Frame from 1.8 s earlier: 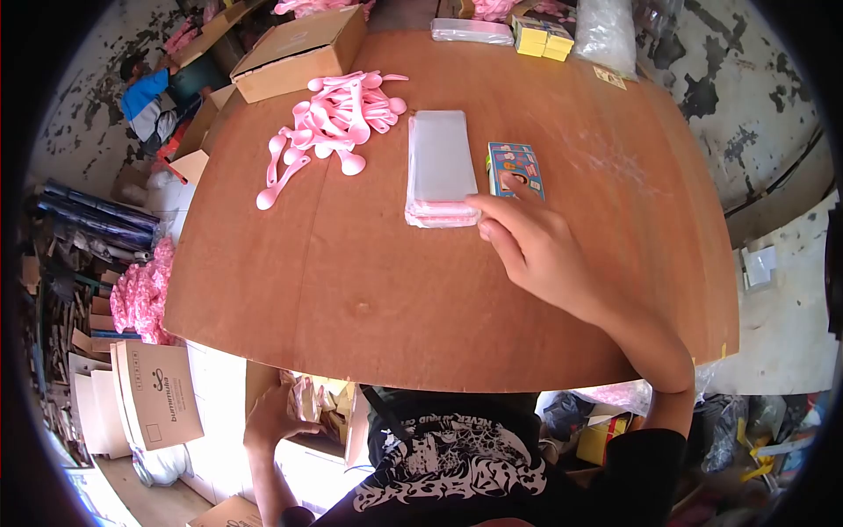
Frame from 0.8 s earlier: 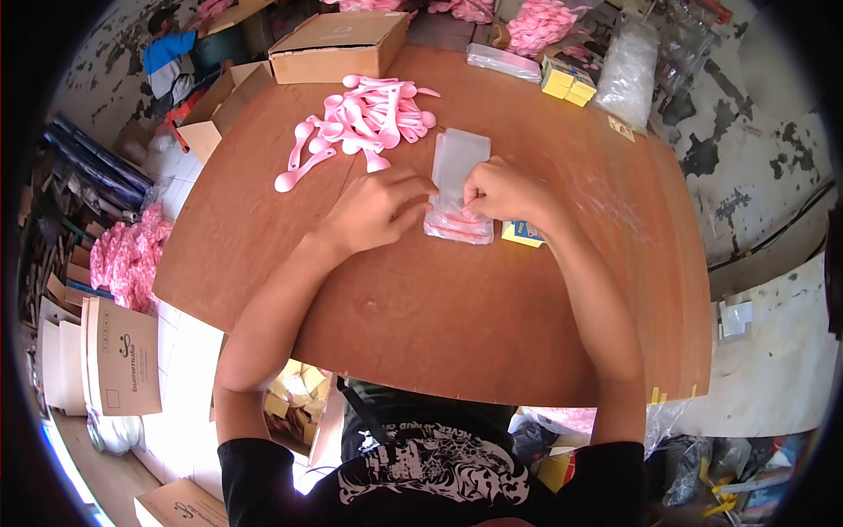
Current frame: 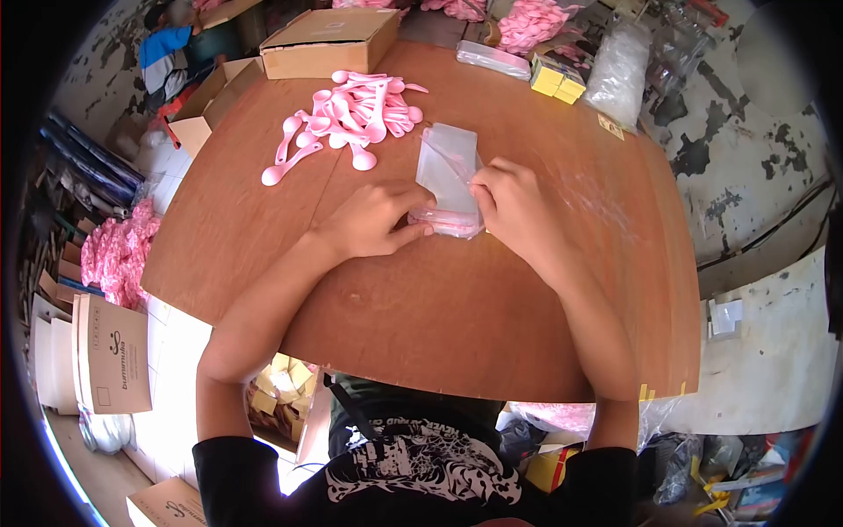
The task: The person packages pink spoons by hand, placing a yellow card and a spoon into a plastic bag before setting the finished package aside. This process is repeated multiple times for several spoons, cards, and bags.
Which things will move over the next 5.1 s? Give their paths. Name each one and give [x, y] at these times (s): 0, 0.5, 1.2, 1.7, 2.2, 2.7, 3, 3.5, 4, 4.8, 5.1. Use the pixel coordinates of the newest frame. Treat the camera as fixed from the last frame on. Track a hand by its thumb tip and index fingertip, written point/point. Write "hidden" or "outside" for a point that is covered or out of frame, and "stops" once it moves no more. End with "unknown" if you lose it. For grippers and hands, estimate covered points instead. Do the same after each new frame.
clear plastic bag: [452, 182] [461, 157] [448, 229] [434, 206] [450, 237] [448, 242] [447, 244] [445, 243] [454, 257] [491, 243] [499, 260]
yellow card with printed front: [505, 223] [505, 223] [505, 223] [513, 201] [524, 160] [521, 167] [508, 182] [511, 182] [496, 234] [490, 240] [469, 271]
left hand: [425, 232]/[430, 203] [434, 245]/[442, 208] [427, 215]/[429, 201] [432, 185]/[436, 166] [453, 233]/[462, 217] [455, 235]/[468, 221] [456, 234]/[467, 223] [455, 233]/[464, 227] [465, 250]/[472, 244] [524, 211]/[529, 193] [534, 222]/[540, 206]
right hand: [478, 184]/[479, 186] [483, 154]/[482, 157] [515, 221]/[516, 215] [531, 233]/[530, 220] [574, 164]/[560, 164] [563, 168]/[553, 172] [556, 179]/[549, 179] [559, 178]/[552, 177] [539, 215]/[536, 219] [539, 223]/[529, 205] [522, 259]/[508, 247]

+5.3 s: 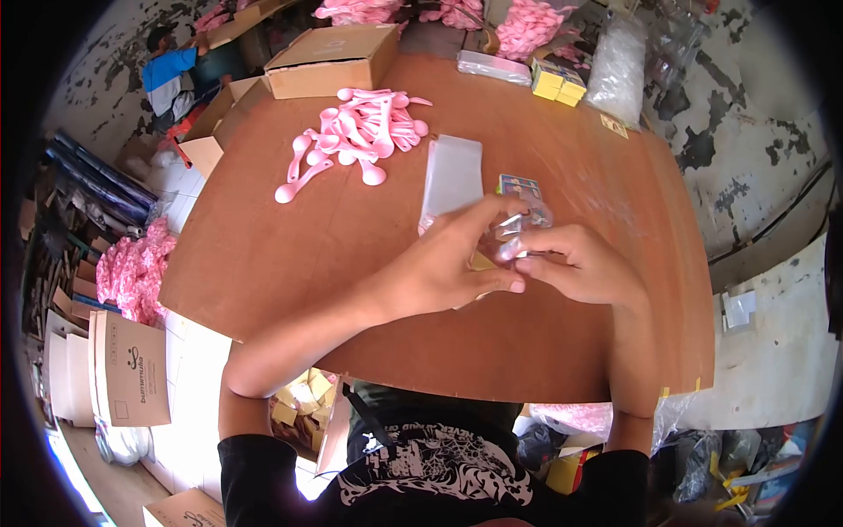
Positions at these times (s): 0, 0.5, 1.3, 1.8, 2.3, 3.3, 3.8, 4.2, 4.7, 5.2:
clear plastic bag: [503, 246] [471, 250] [466, 233] [470, 239] [468, 233] [513, 175] [451, 282] [449, 306] [465, 298] [456, 315]
yellow card with printed front: [479, 266] [447, 286] [446, 264] [448, 267] [449, 260] [481, 182] [433, 306] [431, 328] [444, 327] [441, 334]
pink plastic spoon: hidden hidden [536, 113] [547, 157] [494, 195] [511, 176] [469, 278] [471, 291] [481, 297] [475, 301]
left hand: [522, 269]/[524, 207] [474, 293]/[488, 251] [466, 267]/[476, 227] [463, 271]/[472, 234] [471, 261]/[472, 217] [464, 239]/[444, 169] [465, 242]/[474, 220] [456, 277]/[475, 243] [464, 276]/[491, 240] [460, 278]/[482, 253]
right hand: [521, 262]/[508, 255] [386, 155]/[387, 144] [572, 99]/[564, 95] [592, 125]/[572, 115] [514, 158]/[508, 148] [541, 136]/[535, 99] [488, 206]/[488, 193] [494, 247]/[497, 244] [523, 221]/[523, 219] [493, 257]/[503, 257]

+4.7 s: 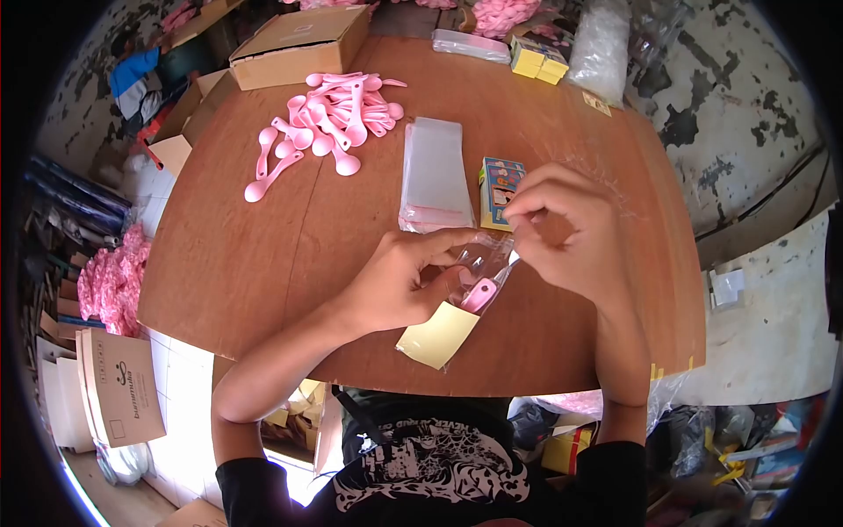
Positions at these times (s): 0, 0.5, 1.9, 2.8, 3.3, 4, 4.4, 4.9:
clear plastic bag: [458, 300] [448, 317] [458, 256] [458, 271] [455, 274] [441, 319] hidden hidden
yellow card with printed front: [437, 333] [433, 339] [453, 296] [451, 286] [450, 288] [439, 333] hidden hidden
pink plastic spoon: [476, 298] [468, 300] [477, 254] [478, 247] [476, 249] [468, 278] hidden hidden
left hand: [455, 274]/[482, 233] [450, 276]/[472, 247] [450, 233]/[450, 191] [439, 225]/[450, 218] [425, 228]/[445, 226] [453, 314]/[449, 273] [303, 415]/[295, 390] [437, 412]/[451, 377]
right hand: [519, 214]/[519, 212] [485, 252]/[497, 252] [486, 234]/[478, 224] [499, 235]/[489, 231] [500, 241]/[486, 237] [469, 280]/[472, 258] [467, 221]/[466, 217] [457, 199]/[451, 201]

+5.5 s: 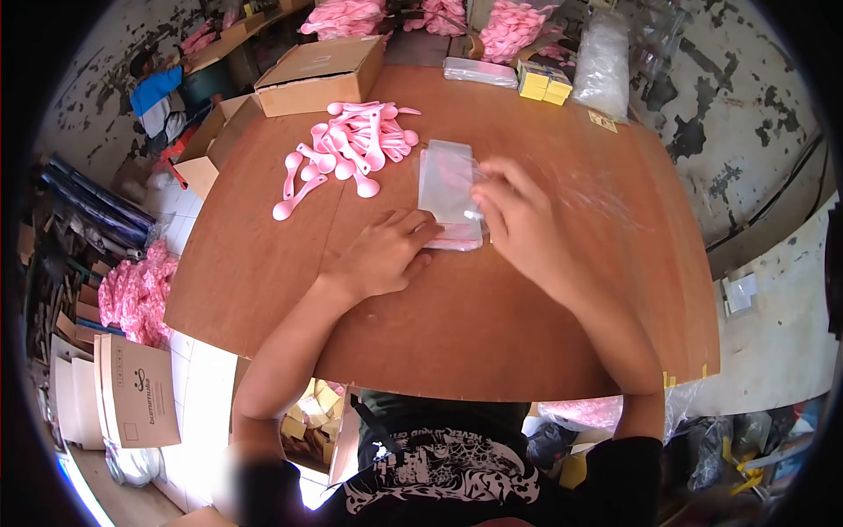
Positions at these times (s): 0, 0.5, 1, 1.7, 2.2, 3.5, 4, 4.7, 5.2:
clear plastic bag: [453, 188] [460, 257] [449, 229] [431, 266] [465, 271] [446, 306] [456, 293] [446, 270] [440, 267]
yellow card with printed front: [515, 203] [515, 203] [514, 209] [494, 219] [470, 267] [407, 334] [432, 317] [432, 293] [428, 286]
pink plastic spoon: [374, 141] [374, 141] [374, 141] [374, 141] [374, 141] [372, 145] [565, 181] [510, 164] [508, 193]
left hand: [425, 257]/[439, 227] [449, 267]/[447, 252] [445, 210]/[439, 201] [458, 252]/[457, 228] [489, 251]/[492, 231] [444, 353]/[463, 327] [474, 317]/[482, 287] [465, 279]/[460, 255] [455, 272]/[446, 249]
right hand: [483, 192]/[480, 188] [496, 243]/[498, 238] [528, 233]/[523, 221] [535, 199]/[530, 191] [510, 256]/[500, 243] [369, 120]/[365, 115] [556, 119]/[575, 131] [534, 169]/[532, 156] [561, 152]/[546, 142]

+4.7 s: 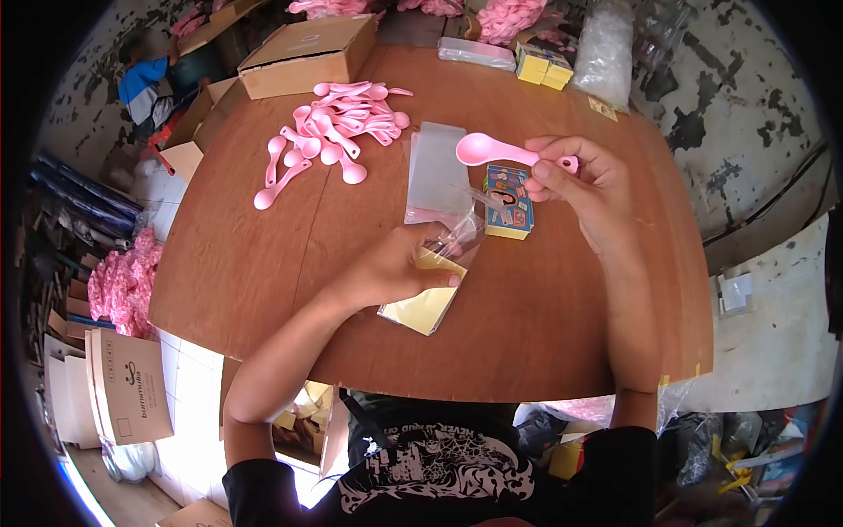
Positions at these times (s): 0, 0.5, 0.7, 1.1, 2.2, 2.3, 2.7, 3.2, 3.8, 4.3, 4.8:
clear plastic bag: [439, 267] [431, 264] [429, 267] [434, 271] [452, 271] [479, 224] [503, 197] [438, 306] [441, 327] [442, 319] [442, 327]
yellow card with printed front: [423, 292] [418, 284] [418, 286] [421, 291] [434, 298] [457, 249] [471, 209] [417, 329] [418, 347] stops
pink plastic spoon: [514, 154] [510, 186] [507, 190] [500, 203] [462, 248] [480, 221] [494, 220] [453, 300] [460, 320] stops
left hand: [458, 277]/[453, 250] [448, 268]/[439, 242] [449, 269]/[441, 243] [447, 275]/[444, 244] [450, 230]/[467, 235] [445, 226]/[461, 204] [426, 220]/[431, 183] [463, 258]/[473, 229] [466, 289]/[484, 267] [462, 273]/[474, 245] [464, 280]/[481, 262]
right hand: [540, 160]/[537, 145] [570, 142]/[553, 130] [567, 146]/[552, 129] [554, 151]/[538, 142] [483, 209]/[476, 205] [521, 178]/[512, 170] [549, 187]/[538, 177] [483, 234]/[487, 224] [503, 246]/[505, 246] [485, 257]/[493, 249] [499, 259]/[503, 259]

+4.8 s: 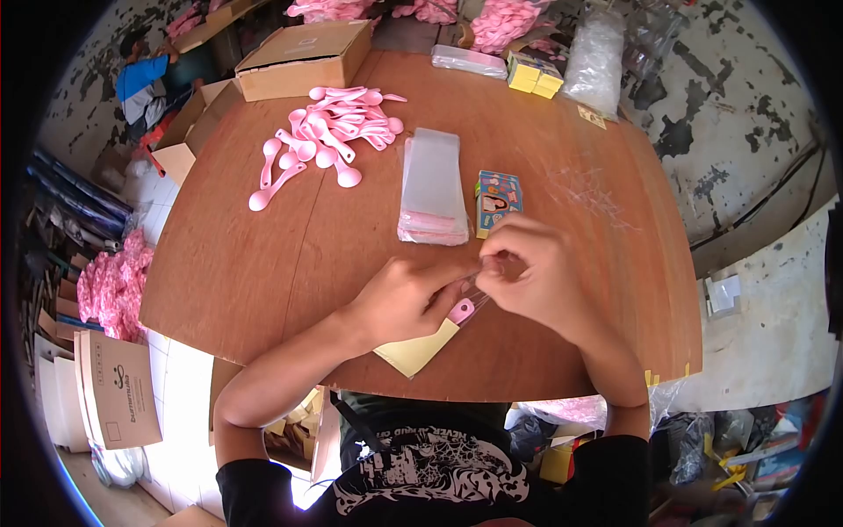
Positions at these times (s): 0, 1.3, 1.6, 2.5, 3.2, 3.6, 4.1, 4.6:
clear plastic bag: [437, 325] [484, 239] [477, 279] [464, 284] [459, 286] [455, 291] [455, 281] [366, 442]
yellow card with printed front: [416, 347] [473, 259] [467, 315] [461, 300] [457, 299] [454, 302] [452, 293] [359, 450]
pink plastic spoon: [458, 314] [494, 254] [498, 287] [483, 264] [479, 263] [475, 266] [479, 259] [388, 429]
left hand: [459, 280]/[475, 263] [462, 277]/[446, 197] [482, 310]/[485, 257] [445, 239]/[454, 236] [434, 244]/[453, 238] [430, 248]/[449, 245] [448, 260]/[451, 226] [367, 448]/[387, 417]
right hand: [493, 260]/[497, 259] [512, 250]/[512, 239] [510, 248]/[505, 242] [499, 253]/[488, 242] [499, 253]/[486, 254] [496, 258]/[483, 259] [478, 279]/[486, 260] [477, 245]/[469, 220]

